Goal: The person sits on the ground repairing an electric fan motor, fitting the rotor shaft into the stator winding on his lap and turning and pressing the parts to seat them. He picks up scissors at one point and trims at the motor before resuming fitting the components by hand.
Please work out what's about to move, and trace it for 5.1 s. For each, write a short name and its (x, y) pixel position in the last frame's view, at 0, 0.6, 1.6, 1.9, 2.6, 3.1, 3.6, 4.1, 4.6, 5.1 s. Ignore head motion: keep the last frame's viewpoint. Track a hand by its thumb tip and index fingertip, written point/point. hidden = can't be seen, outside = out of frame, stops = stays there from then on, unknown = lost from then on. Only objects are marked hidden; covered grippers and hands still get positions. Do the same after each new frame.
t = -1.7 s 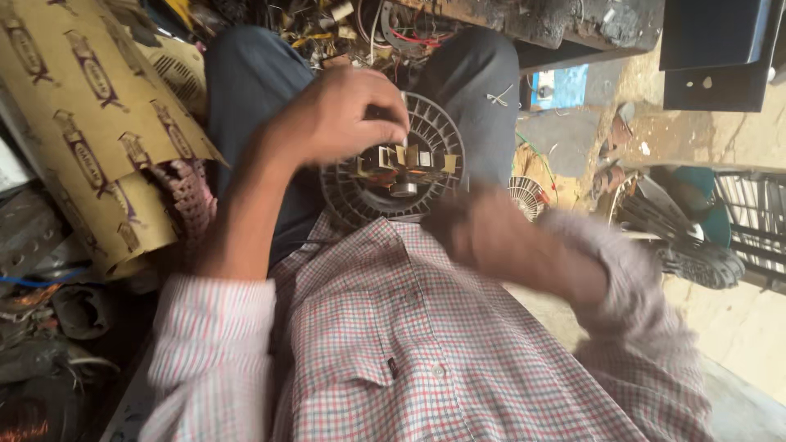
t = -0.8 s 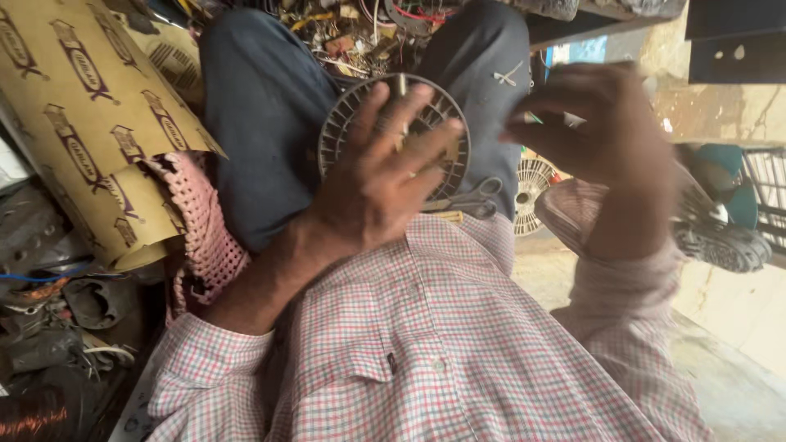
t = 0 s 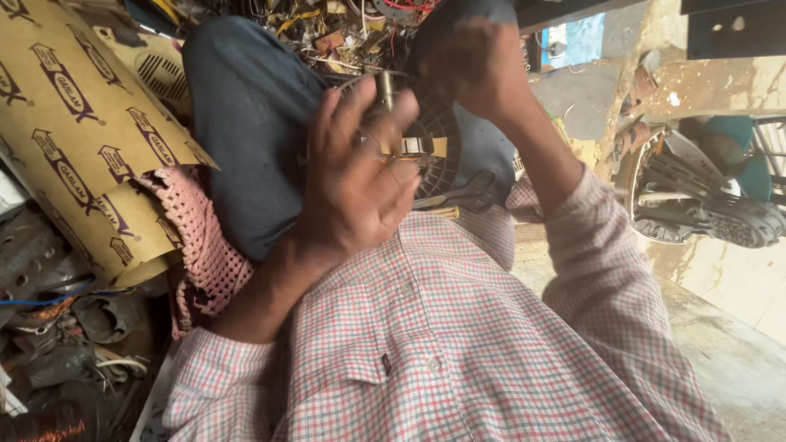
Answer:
left hand: (412, 165)/(402, 160) (415, 177)/(408, 167) (411, 95)/(406, 82) (401, 103)/(396, 89) (411, 117)/(398, 111) (406, 167)/(402, 164) (423, 110)/(414, 96) (402, 174)/(396, 165) (408, 160)/(398, 156) (427, 89)/(403, 91)
right hand: (431, 67)/(436, 61) (485, 157)/(487, 153) (424, 44)/(429, 42) (421, 105)/(423, 99) (434, 69)/(429, 63) (432, 104)/(433, 98) (430, 110)/(439, 107) (420, 78)/(432, 64) (466, 192)/(467, 184) (424, 42)/(430, 41)

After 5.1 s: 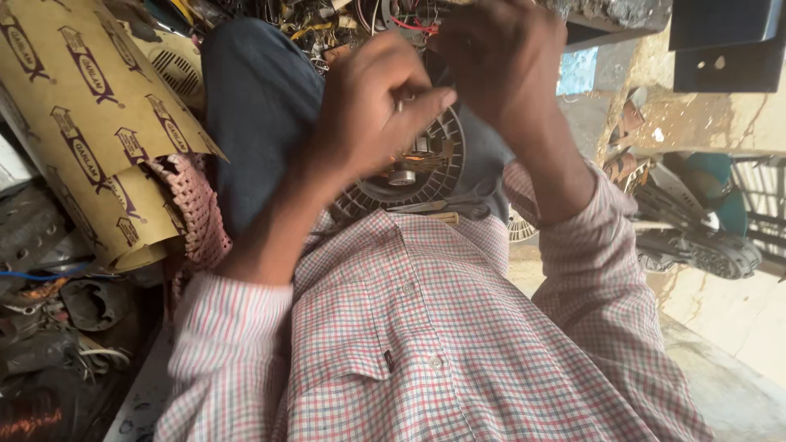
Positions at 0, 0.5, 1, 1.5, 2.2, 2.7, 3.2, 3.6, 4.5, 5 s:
left hand: (439, 102)/(415, 102) (412, 181)/(402, 176) (419, 127)/(416, 119) (414, 128)/(407, 122) (408, 176)/(404, 167) (417, 134)/(416, 131) (375, 153)/(376, 143) (417, 182)/(410, 179) (376, 150)/(389, 146) (389, 146)/(394, 145)
right hand: (438, 60)/(444, 59) (461, 135)/(459, 137) (426, 211)/(421, 204) (438, 73)/(439, 62) (441, 129)/(436, 121) (444, 210)/(440, 203) (453, 86)/(454, 79) (489, 120)/(494, 116) (479, 213)/(463, 196) (485, 244)/(480, 210)

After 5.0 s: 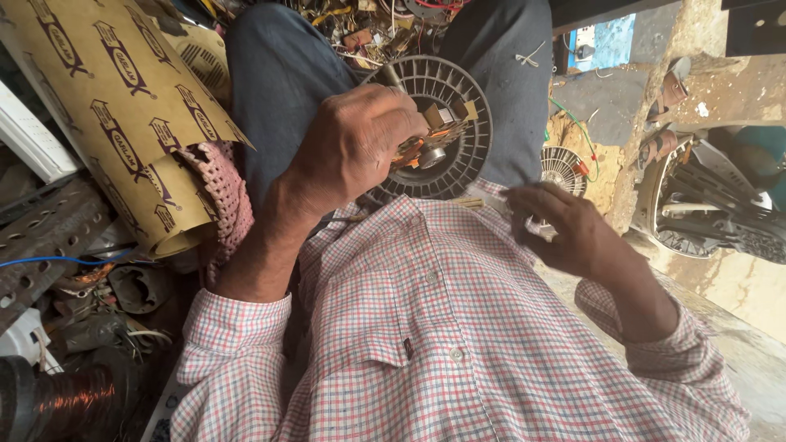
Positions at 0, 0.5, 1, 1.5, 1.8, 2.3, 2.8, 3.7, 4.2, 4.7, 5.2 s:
dark-handled scissors: (494, 204) (459, 212) (452, 207) (431, 179) (425, 173) (428, 168) (412, 196) (402, 198) (401, 197) (389, 213) (466, 208)
left hand: (415, 132)/(419, 132) (409, 132)/(416, 127) (412, 141)/(413, 133) (391, 153)/(405, 145) (388, 153)/(402, 144) (390, 140)/(402, 139) (351, 112)/(340, 96) (372, 160)/(384, 154) (363, 161)/(378, 158) (331, 140)/(325, 128) outside
right hand: (512, 232)/(508, 197) (507, 251)/(451, 236) (499, 241)/(443, 229) (480, 219)/(406, 210) (466, 217)/(396, 203) (469, 207)/(400, 193) (466, 248)/(411, 232) (448, 240)/(403, 223) (432, 236)/(393, 219) (412, 264)/(388, 236) (501, 224)/(481, 197)

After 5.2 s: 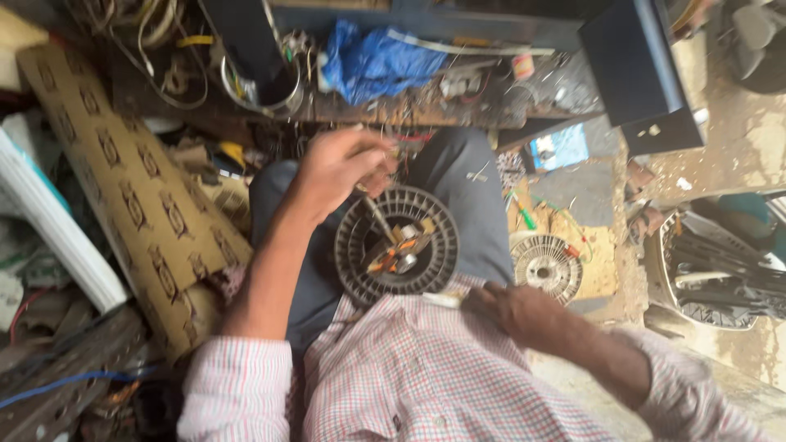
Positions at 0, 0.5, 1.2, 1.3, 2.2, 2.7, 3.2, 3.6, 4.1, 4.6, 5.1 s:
dark-handled scissors: (457, 302) (469, 311) (465, 308) (447, 312) (474, 305) stops
left hand: (388, 139)/(397, 138) (483, 41)/(482, 13) (405, 257)/(380, 212) (395, 257)/(372, 211) (390, 248)/(373, 205) (395, 245)/(384, 217) (393, 236)/(395, 223) (392, 239)/(394, 225) (394, 246)/(396, 233) (395, 203)/(391, 197) (375, 213)/(380, 203)
right hand: (496, 315)/(473, 290) (500, 324)/(484, 307) (490, 314)/(458, 309) (488, 316)/(454, 313) (409, 249)/(418, 229) (410, 251)/(420, 227) (417, 238)/(419, 224) (413, 229)/(392, 213) (415, 231)/(410, 226) (406, 197)/(409, 190) (416, 282)/(409, 272)

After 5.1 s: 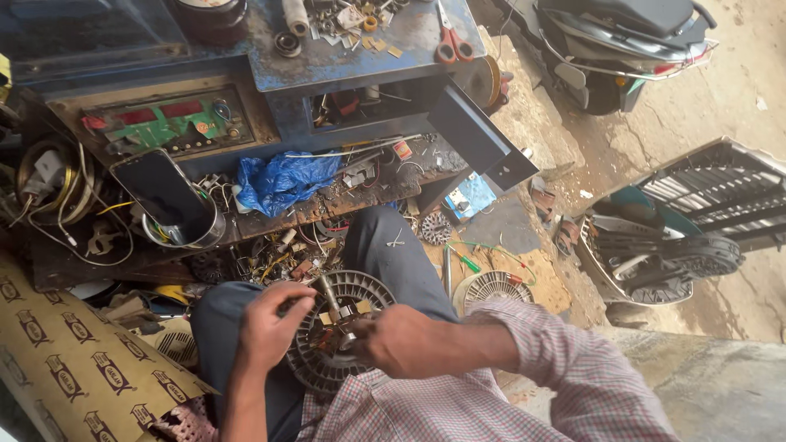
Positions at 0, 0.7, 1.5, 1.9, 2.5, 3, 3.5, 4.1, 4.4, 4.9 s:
fan motor stator with shaft and copper winding: (340, 327) (344, 316) (346, 320) (347, 323) (353, 321) (336, 325) (346, 323) (350, 319) (336, 317) (325, 323)
left hand: (314, 303)/(317, 293) (349, 348)/(346, 330) (332, 280)/(330, 277) (355, 304)/(346, 293) (368, 337)/(362, 346) (344, 294)/(342, 288) (350, 275)/(336, 273) (354, 274)/(336, 275) (351, 315)/(344, 318) (319, 275)/(328, 270)
right hand: (368, 353)/(359, 347) (367, 294)/(366, 291) (363, 251)/(358, 248) (389, 318)/(387, 313) (399, 255)/(405, 244) (392, 320)/(391, 317) (363, 254)/(359, 256) (370, 247)/(365, 246) (407, 302)/(396, 301) (411, 337)/(390, 335)

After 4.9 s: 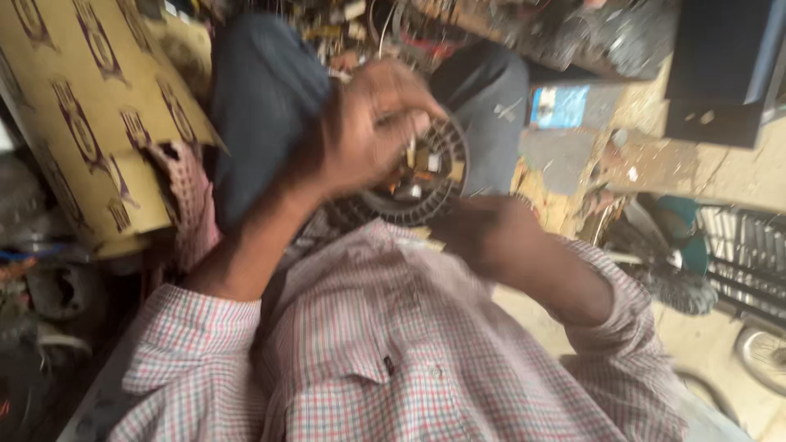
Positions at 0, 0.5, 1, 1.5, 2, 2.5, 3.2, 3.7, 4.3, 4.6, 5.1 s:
left hand: (447, 108)/(455, 107) (424, 154)/(425, 145) (446, 130)/(426, 113) (439, 120)/(427, 122) (465, 197)/(453, 184) (447, 125)/(423, 106) (433, 152)/(432, 143) (448, 116)/(422, 105) (441, 117)/(418, 106) (430, 181)/(418, 175) (422, 144)/(425, 131)
right hand: (456, 224)/(438, 211) (441, 201)/(426, 200) (453, 128)/(456, 118) (459, 85)/(463, 84) (503, 113)/(532, 109) (471, 101)/(471, 88) (434, 169)/(440, 158) (449, 99)/(452, 97) (455, 98)/(459, 96) (447, 199)/(441, 190) (418, 234)/(412, 220)

